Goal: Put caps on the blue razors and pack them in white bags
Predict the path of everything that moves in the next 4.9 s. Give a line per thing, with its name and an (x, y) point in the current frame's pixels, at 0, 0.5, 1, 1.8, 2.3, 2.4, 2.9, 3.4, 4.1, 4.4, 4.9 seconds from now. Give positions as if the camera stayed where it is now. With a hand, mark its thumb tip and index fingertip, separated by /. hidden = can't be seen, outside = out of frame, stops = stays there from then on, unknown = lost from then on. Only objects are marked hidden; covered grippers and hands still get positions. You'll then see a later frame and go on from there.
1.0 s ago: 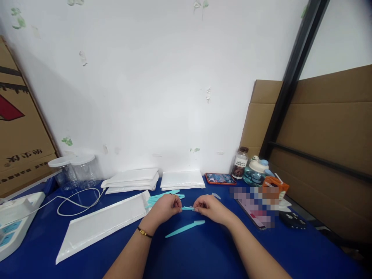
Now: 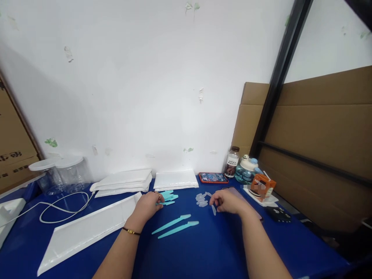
blue razor: (164, 204) (173, 204) (179, 208) (171, 215) stops
blue razor: hidden hidden hidden (161, 199) (172, 199) (176, 201) (180, 198) (181, 208) (179, 226) stops
blue razor: hidden hidden hidden hidden hidden hidden hidden hidden (167, 201) (174, 202) (178, 211)
clear razor cap: (214, 209) (192, 203) (186, 208) hidden hidden hidden hidden hidden hidden hidden hidden
clear razor cap: hidden hidden hidden (201, 202) (192, 196) (192, 194) (190, 193) (186, 206) hidden hidden hidden
clear razor cap: hidden hidden hidden hidden hidden hidden hidden hidden (194, 200) (189, 201) (186, 209)
left hand: (161, 205)/(163, 204) (170, 202)/(171, 207) (177, 207)/(178, 211) (160, 202)/(161, 201) (171, 196)/(171, 201) (175, 197)/(175, 203) (179, 199)/(181, 211) (184, 212)/(184, 219) (166, 200)/(166, 203) (172, 199)/(172, 203) (175, 207)/(176, 210)
right hand: (221, 210)/(213, 207) (196, 205)/(195, 205) (188, 211)/(188, 210) (205, 206)/(202, 203) (194, 197)/(194, 198) (193, 195)/(193, 196) (194, 192)/(191, 194) (189, 207)/(186, 208) (195, 199)/(195, 202) (192, 199)/(191, 202) (190, 205)/(187, 208)

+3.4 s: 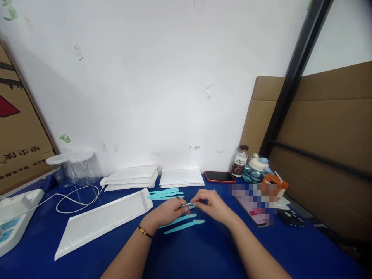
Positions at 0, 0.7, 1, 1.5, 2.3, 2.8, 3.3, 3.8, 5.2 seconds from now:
blue razor: (186, 205) (184, 224) stops
blue razor: hidden (172, 199) (179, 200) (183, 208) (179, 213) stops
blue razor: hidden hidden hidden hidden (173, 198) (181, 202) (179, 209) stops
blue razor: hidden hidden hidden hidden hidden hidden hidden (172, 196) (178, 203)
clear razor cap: hidden (200, 199) (194, 199) (191, 207) hidden hidden hidden hidden hidden
clear razor cap: hidden hidden hidden hidden (198, 197) (191, 201) hidden hidden hidden
left hand: (189, 210)/(190, 217) (171, 197)/(172, 200) (177, 196)/(177, 201) (180, 204)/(181, 207) (173, 197)/(173, 201) (177, 201)/(178, 205) (169, 196)/(171, 193) (170, 196)/(171, 196) (165, 195)/(166, 194)
right hand: (194, 205)/(192, 206) (201, 198)/(200, 201) (197, 197)/(196, 200) (195, 204)/(192, 206) (203, 197)/(202, 199) (195, 201)/(195, 203) (207, 190)/(202, 188) (199, 195)/(196, 197) (216, 193)/(216, 195)

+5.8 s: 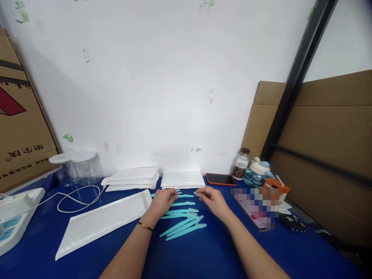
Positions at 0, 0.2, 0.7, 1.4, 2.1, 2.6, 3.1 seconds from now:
blue razor: (181, 196) (181, 196) (181, 208) (181, 208) (181, 208) (181, 208) hidden
blue razor: hidden hidden hidden hidden hidden (170, 195) (183, 197)
clear razor cap: hidden hidden hidden hidden (209, 195) (207, 201) (196, 197)
left hand: (177, 195)/(178, 197) (177, 196)/(178, 198) (180, 202)/(180, 202) (177, 195)/(176, 199) (176, 196)/(177, 193) (165, 197)/(166, 197) (175, 198)/(176, 198)
right hand: (200, 194)/(197, 194) (200, 195)/(196, 194) (204, 196)/(200, 196) (205, 200)/(204, 201) (210, 193)/(205, 191) (211, 201)/(210, 201) (201, 198)/(199, 199)

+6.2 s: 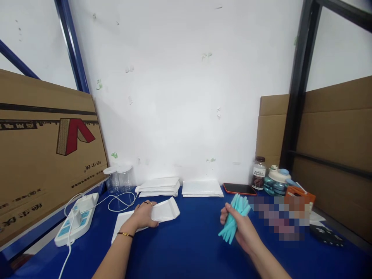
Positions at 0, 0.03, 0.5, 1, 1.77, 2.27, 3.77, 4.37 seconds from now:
white padded bag: (148, 217) (149, 216) (184, 208) (189, 204) (185, 200) (194, 195) (202, 217) (200, 183)
bunch of blue razors: (234, 219) (234, 216) (220, 186) (217, 181) hidden hidden hidden hidden
left hand: (157, 226)/(157, 204) (158, 225)/(159, 206) (192, 218)/(188, 192) (196, 218)/(190, 191) (197, 204)/(180, 186) (195, 200)/(190, 186) unknown
right hand: (226, 204)/(222, 211) (225, 201)/(222, 209) (217, 176)/(215, 183) (209, 174)/(207, 181) (182, 175)/(181, 170) (194, 170)/(191, 173) (215, 188)/(217, 196) (215, 181)/(217, 182)

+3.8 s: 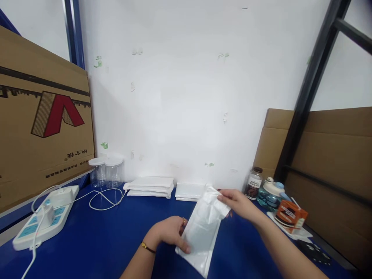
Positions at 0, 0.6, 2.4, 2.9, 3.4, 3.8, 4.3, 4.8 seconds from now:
white padded bag: (203, 229) (196, 188) stops
white padded bag: (149, 183) (150, 182) (186, 179) (155, 206) (133, 219) (132, 220) (165, 182) (126, 220)
bunch of blue razors: hidden hidden (215, 208) (210, 215) (206, 219) stops
right hand: (219, 197)/(218, 205) (212, 187)/(213, 188) (212, 199)/(206, 201) (216, 202)/(214, 206) (215, 203)/(212, 207) (212, 205)/(211, 210) (213, 209)/(211, 211) (221, 204)/(217, 203)

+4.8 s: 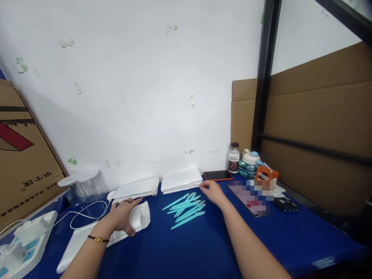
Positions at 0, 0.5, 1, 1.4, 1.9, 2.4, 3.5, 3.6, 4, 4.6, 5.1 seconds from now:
blue razor: hidden (182, 197) (181, 198) (175, 200) (174, 198) (172, 195) hidden hidden hidden hidden hidden
blue razor: hidden hidden hidden hidden (185, 200) (172, 200) hidden hidden hidden hidden hidden
blue razor: hidden hidden hidden hidden hidden hidden (180, 196) (172, 198) hidden hidden hidden
blue razor: hidden hidden hidden hidden hidden hidden hidden hidden (182, 201) (173, 201) hidden
left hand: (133, 228)/(144, 199) (175, 200)/(175, 202) (175, 199)/(174, 201) (169, 201)/(169, 202) (179, 201)/(179, 202) (164, 198)/(166, 195) (174, 198)/(174, 200) (167, 198)/(168, 199) (176, 202)/(175, 201) (168, 199)/(168, 197) (176, 202)/(176, 203)
right hand: (203, 188)/(200, 188) (197, 191)/(195, 189) (197, 189)/(197, 190) (207, 189)/(207, 191) (197, 200)/(199, 199) (209, 193)/(208, 193) (202, 196)/(201, 196) (206, 196)/(205, 195) (193, 196)/(192, 195) (203, 194)/(203, 195) (193, 201)/(194, 202)

